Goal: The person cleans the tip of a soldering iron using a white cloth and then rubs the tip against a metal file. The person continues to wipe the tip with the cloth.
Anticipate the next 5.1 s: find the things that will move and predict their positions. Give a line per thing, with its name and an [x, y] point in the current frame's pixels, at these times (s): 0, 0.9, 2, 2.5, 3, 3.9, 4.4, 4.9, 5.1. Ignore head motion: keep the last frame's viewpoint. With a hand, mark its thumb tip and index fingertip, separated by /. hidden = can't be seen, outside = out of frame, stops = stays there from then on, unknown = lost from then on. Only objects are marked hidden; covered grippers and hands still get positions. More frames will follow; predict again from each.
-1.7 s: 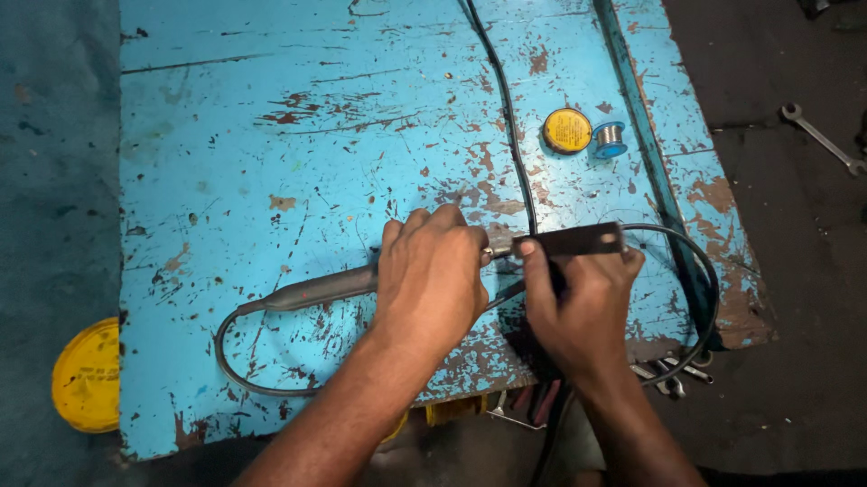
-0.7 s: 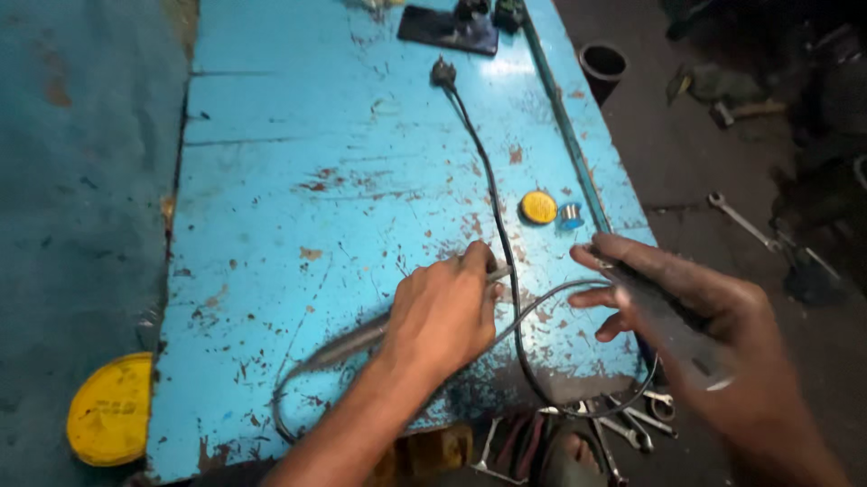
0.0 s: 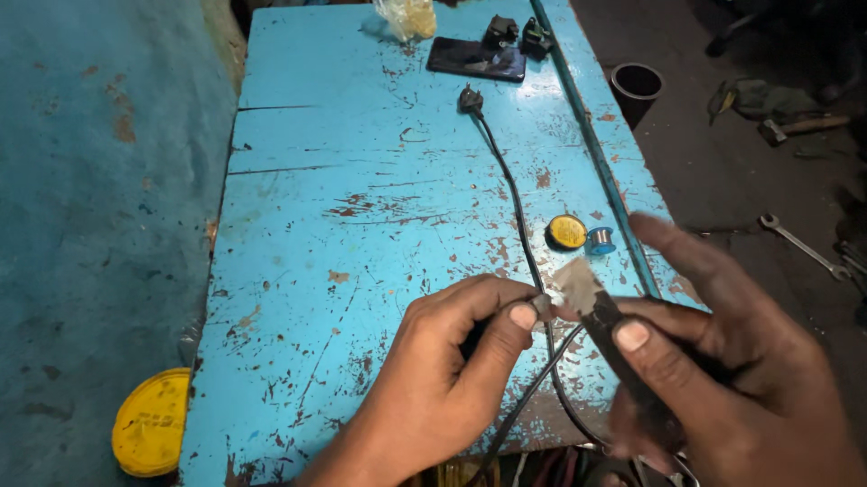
soldering iron with black cord: [477, 338] [491, 356] [494, 349] [491, 341] [471, 336] [519, 383] stops
flat metal file blade with whitish end: [610, 331] [590, 288] [581, 324] [579, 319] [598, 282] [573, 325] [619, 287] [554, 309] [547, 314]
left hand: [525, 310]/[534, 310] [541, 329]/[547, 318] [545, 331]/[551, 322] [537, 318]/[539, 318] [521, 303]/[530, 291] [564, 343]/[564, 331] [561, 348]/[569, 337] [565, 350]/[564, 339] [566, 352]/[564, 344]
right hand: [644, 337]/[643, 261] [595, 288]/[594, 239] [588, 330]/[588, 275] [589, 345]/[588, 291] [604, 304]/[612, 258] [593, 340]/[594, 305] [613, 297]/[619, 261] [583, 328]/[581, 282] [587, 331]/[565, 292]

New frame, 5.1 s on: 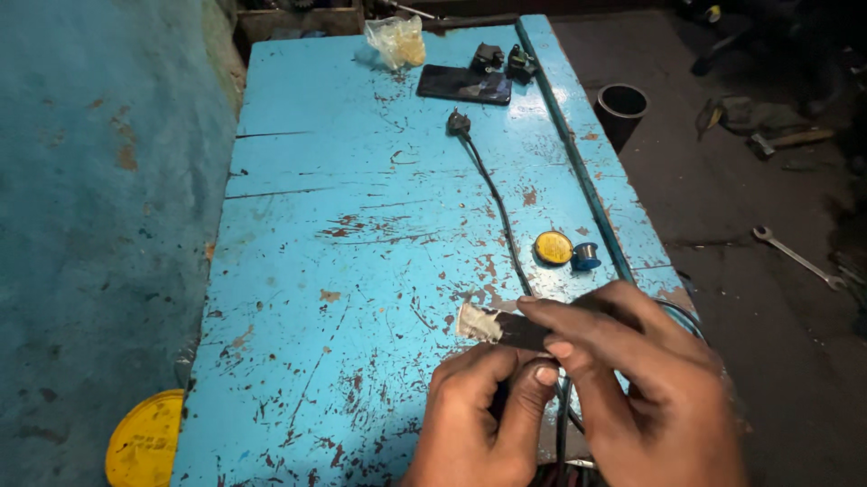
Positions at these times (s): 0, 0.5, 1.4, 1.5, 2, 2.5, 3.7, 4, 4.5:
soldering iron with black cord: [503, 398] [492, 391] [478, 376] [476, 366] [472, 363] [471, 360] [474, 362] [467, 359] [476, 352]
flat metal file blade with whitish end: [528, 333] [520, 325] [524, 312] [566, 290] [523, 290] [496, 297] [512, 289] [562, 272] [514, 294]
left hand: [547, 370]/[547, 362] [538, 361]/[540, 353] [524, 349]/[532, 337] [519, 340]/[529, 329] [518, 341]/[526, 333] [516, 338]/[525, 321] [522, 340]/[528, 320] [517, 336]/[525, 316] [522, 334]/[529, 323]
right hand: [567, 349]/[544, 310] [558, 342]/[528, 304] [557, 320]/[530, 283] [582, 294]/[563, 258] [547, 305]/[531, 268] [523, 307]/[498, 275] [537, 296]/[519, 263] [571, 270]/[557, 236] [541, 300]/[520, 269]

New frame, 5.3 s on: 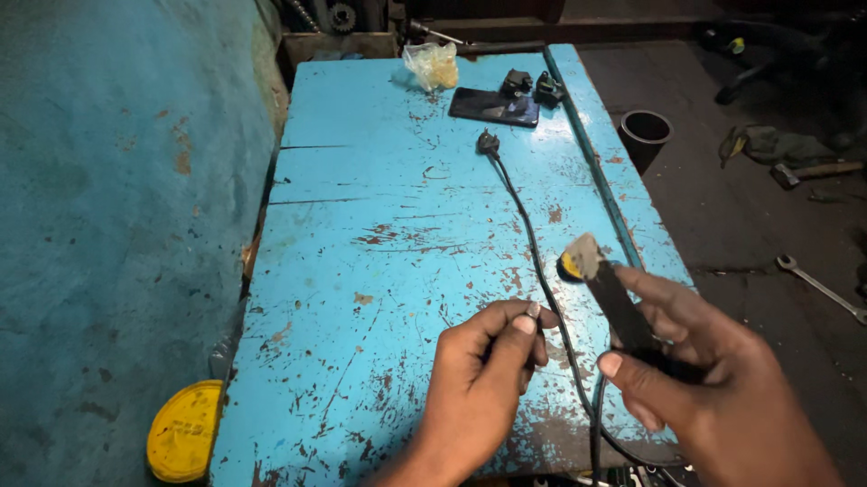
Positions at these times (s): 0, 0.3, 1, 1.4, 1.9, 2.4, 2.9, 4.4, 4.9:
soldering iron with black cord: [493, 348] [500, 343] [513, 370] [519, 364] [512, 369] [515, 364] [522, 361] [516, 359] [508, 356]
flat metal file blade with whitish end: [620, 308] [600, 319] [614, 329] [606, 345] [586, 353] [586, 350] [602, 342] [586, 347] [593, 329]
left hand: [527, 326]/[551, 328] [527, 325]/[552, 333] [521, 328]/[551, 323] [532, 327]/[549, 330] [531, 318]/[548, 357] [544, 330]/[558, 360] [546, 332]/[561, 349] [538, 325]/[558, 357] [551, 336]/[570, 348]
right hand: [617, 361]/[630, 300] [627, 357]/[627, 314] [643, 365]/[639, 322] [633, 379]/[629, 329] [627, 430]/[612, 365] [591, 434]/[593, 351] [602, 420]/[597, 357] [604, 361]/[600, 313] [607, 344]/[602, 307]

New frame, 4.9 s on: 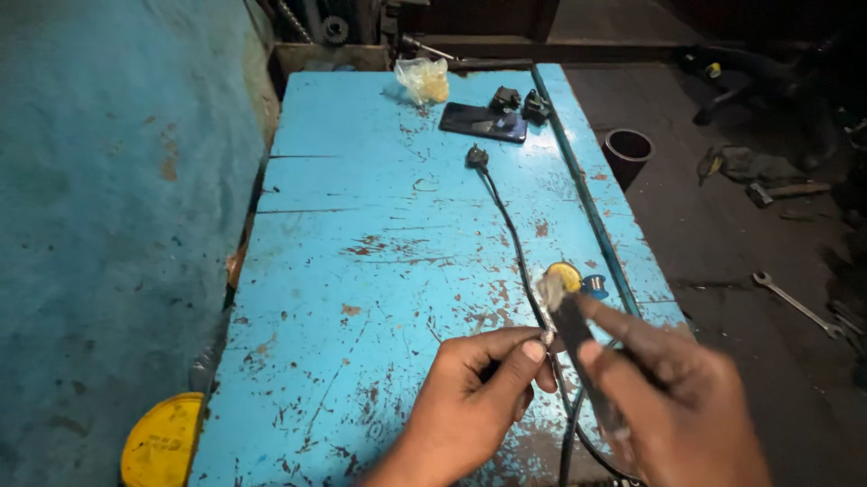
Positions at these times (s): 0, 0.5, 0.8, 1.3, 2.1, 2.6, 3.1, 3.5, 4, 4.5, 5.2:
soldering iron with black cord: [496, 371] [499, 367] [507, 384] [509, 394] [496, 374] [521, 400] [512, 389] [496, 374] [501, 384] [504, 387] [509, 393]
flat metal file blade with whitish end: [580, 345] [580, 364] [584, 322] [574, 332] [603, 332] [578, 336] [577, 345] [594, 370] [601, 350] [599, 332] [589, 343]
left hand: [539, 351]/[557, 364] [539, 353]/[558, 354] [556, 367]/[563, 393] [563, 376]/[571, 401] [544, 356]/[549, 386] [569, 391]/[572, 409] [565, 375]/[569, 403] [541, 352]/[551, 388] [553, 367]/[565, 395] [554, 368]/[559, 404] [559, 378]/[566, 409]
right hand: [593, 360]/[588, 323] [588, 369]/[586, 325] [585, 316]/[583, 287] [578, 340]/[578, 304] [605, 330]/[597, 294] [578, 329]/[581, 293] [581, 345]/[583, 307] [605, 375]/[605, 342] [613, 361]/[612, 320] [607, 338]/[606, 306] [595, 348]/[593, 309]

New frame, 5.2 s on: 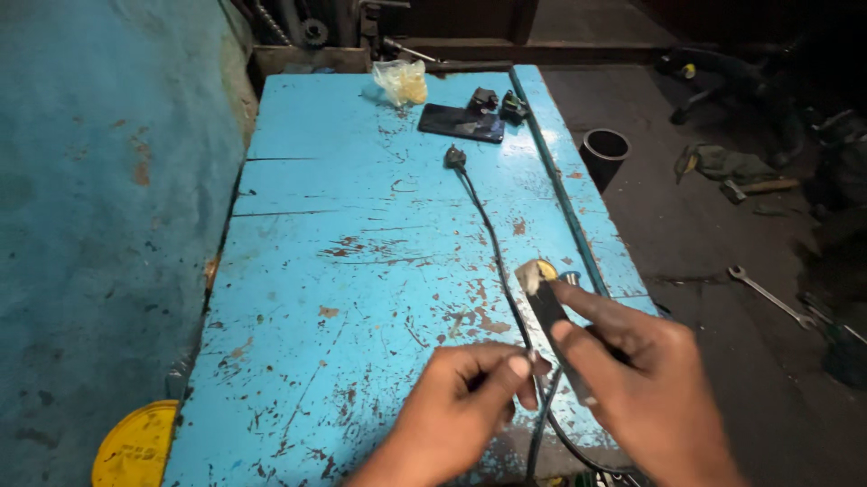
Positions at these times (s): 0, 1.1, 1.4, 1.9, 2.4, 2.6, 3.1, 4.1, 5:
soldering iron with black cord: [480, 381] [475, 368] [460, 352] [481, 375] [460, 350] [477, 374] [458, 352] [469, 360] [453, 352]
flat metal file blade with whitish end: [557, 330] [536, 342] [538, 338] [540, 338] [542, 350] [538, 340] [545, 346] [546, 333] [543, 344]
left hand: [527, 364]/[535, 394] [523, 355]/[527, 391] [504, 333]/[509, 373] [527, 355]/[531, 388] [505, 332]/[512, 369] [524, 357]/[523, 392] [510, 340]/[516, 377] [514, 340]/[526, 360] [506, 337]/[510, 376]
right hand: [562, 334]/[562, 297] [538, 352]/[537, 314] [552, 351]/[543, 309] [545, 340]/[540, 299] [550, 359]/[542, 317] [551, 354]/[549, 313] [551, 354]/[547, 311] [548, 337]/[553, 304] [549, 351]/[544, 307]

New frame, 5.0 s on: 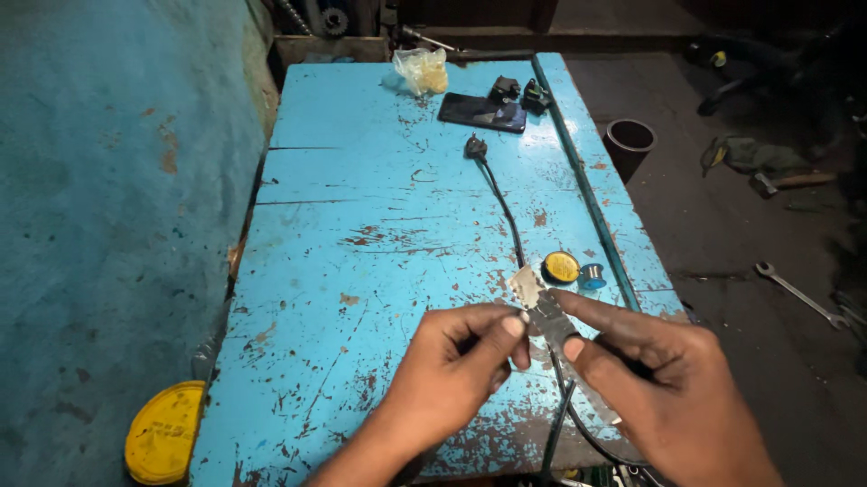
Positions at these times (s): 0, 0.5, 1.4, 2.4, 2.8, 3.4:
soldering iron with black cord: [471, 345] [472, 341] [489, 361] [482, 355] [487, 361] [490, 357]
flat metal file blade with whitish end: [562, 340] [560, 344] [560, 333] [563, 336] [565, 336] [581, 334]
left hand: [526, 331]/[529, 371] [528, 335]/[531, 375] [537, 342]/[538, 375] [537, 348]/[542, 372] [538, 345]/[541, 378] [539, 352]/[551, 333]
right hand: [569, 347]/[565, 303] [568, 357]/[551, 308] [569, 344]/[567, 300] [572, 349]/[569, 305] [575, 349]/[571, 301] [590, 344]/[598, 295]

